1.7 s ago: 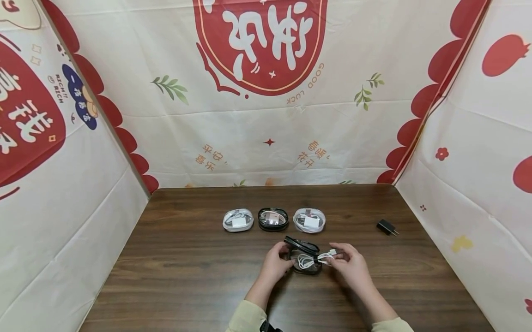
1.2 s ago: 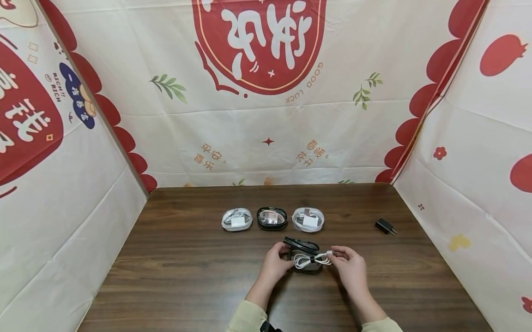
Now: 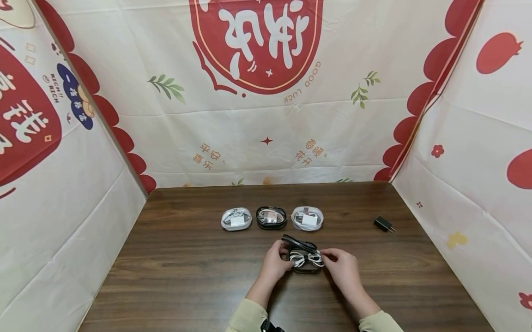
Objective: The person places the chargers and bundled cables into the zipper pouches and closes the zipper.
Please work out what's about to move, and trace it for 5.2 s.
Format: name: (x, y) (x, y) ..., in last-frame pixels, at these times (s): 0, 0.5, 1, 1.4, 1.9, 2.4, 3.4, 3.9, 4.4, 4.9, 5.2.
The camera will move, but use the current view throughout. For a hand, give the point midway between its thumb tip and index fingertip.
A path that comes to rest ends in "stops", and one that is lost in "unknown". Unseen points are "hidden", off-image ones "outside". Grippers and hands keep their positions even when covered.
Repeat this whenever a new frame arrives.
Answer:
right hand: (330, 254) (326, 261) (328, 250) (323, 253) (323, 257) (327, 262) (327, 259) (348, 245) (333, 259) (330, 258) (328, 259)

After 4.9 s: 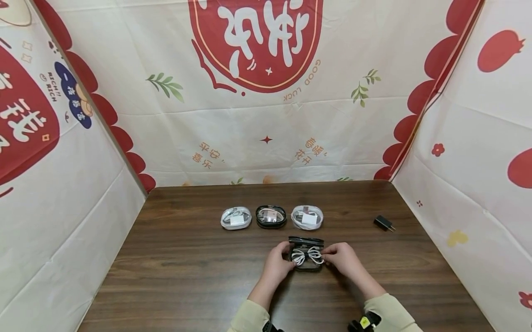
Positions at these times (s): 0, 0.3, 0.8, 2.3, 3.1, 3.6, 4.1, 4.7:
right hand: (329, 257) (328, 258) (328, 255) (318, 253) (320, 250) (317, 253) (316, 255) (321, 258)

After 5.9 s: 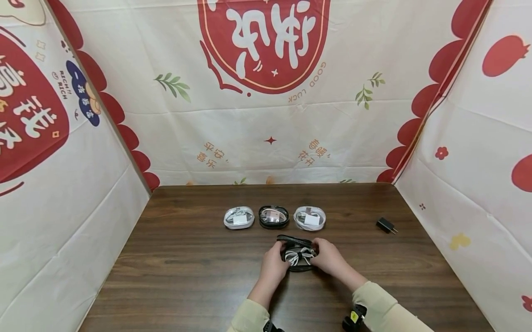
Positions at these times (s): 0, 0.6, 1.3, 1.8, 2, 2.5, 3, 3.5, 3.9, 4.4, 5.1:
right hand: (321, 255) (321, 256) (321, 254) (321, 251) (317, 253) (324, 247) (322, 253) (321, 247) (346, 232) (393, 226) (397, 227)

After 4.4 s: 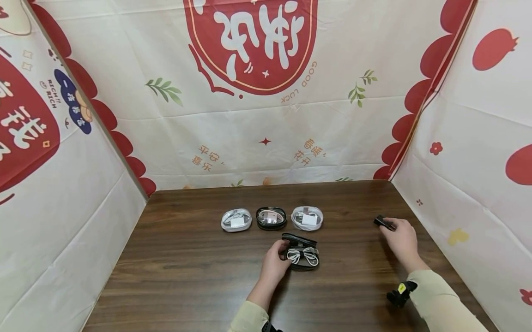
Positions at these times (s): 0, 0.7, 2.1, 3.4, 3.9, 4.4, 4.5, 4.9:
black wall charger: (383, 222) (384, 222) (328, 248) (307, 260) (305, 260) hidden hidden hidden
right hand: (391, 223) (395, 224) (340, 249) (319, 259) (323, 259) (328, 250) (320, 250) (307, 266)

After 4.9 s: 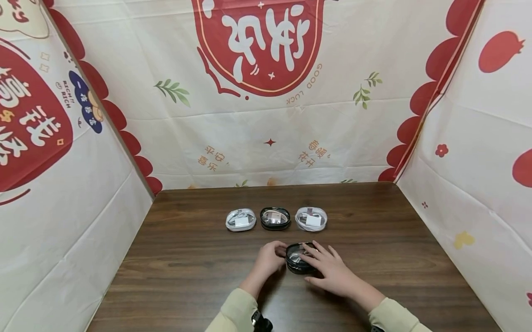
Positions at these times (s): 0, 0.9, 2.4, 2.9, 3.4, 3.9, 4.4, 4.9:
left hand: (293, 255) (300, 252) (294, 264) (294, 272) (287, 256) (286, 249) (285, 255) (289, 264)
right hand: (310, 266) (313, 276) (310, 276) (309, 275) (307, 272) (299, 266) stops

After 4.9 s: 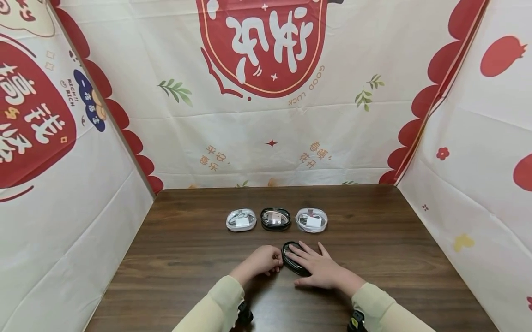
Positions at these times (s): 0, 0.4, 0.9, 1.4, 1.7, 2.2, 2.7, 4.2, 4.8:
left hand: (289, 265) (288, 262) (291, 254) (291, 254) (291, 261) (291, 271) (286, 261) (276, 257) (278, 267)

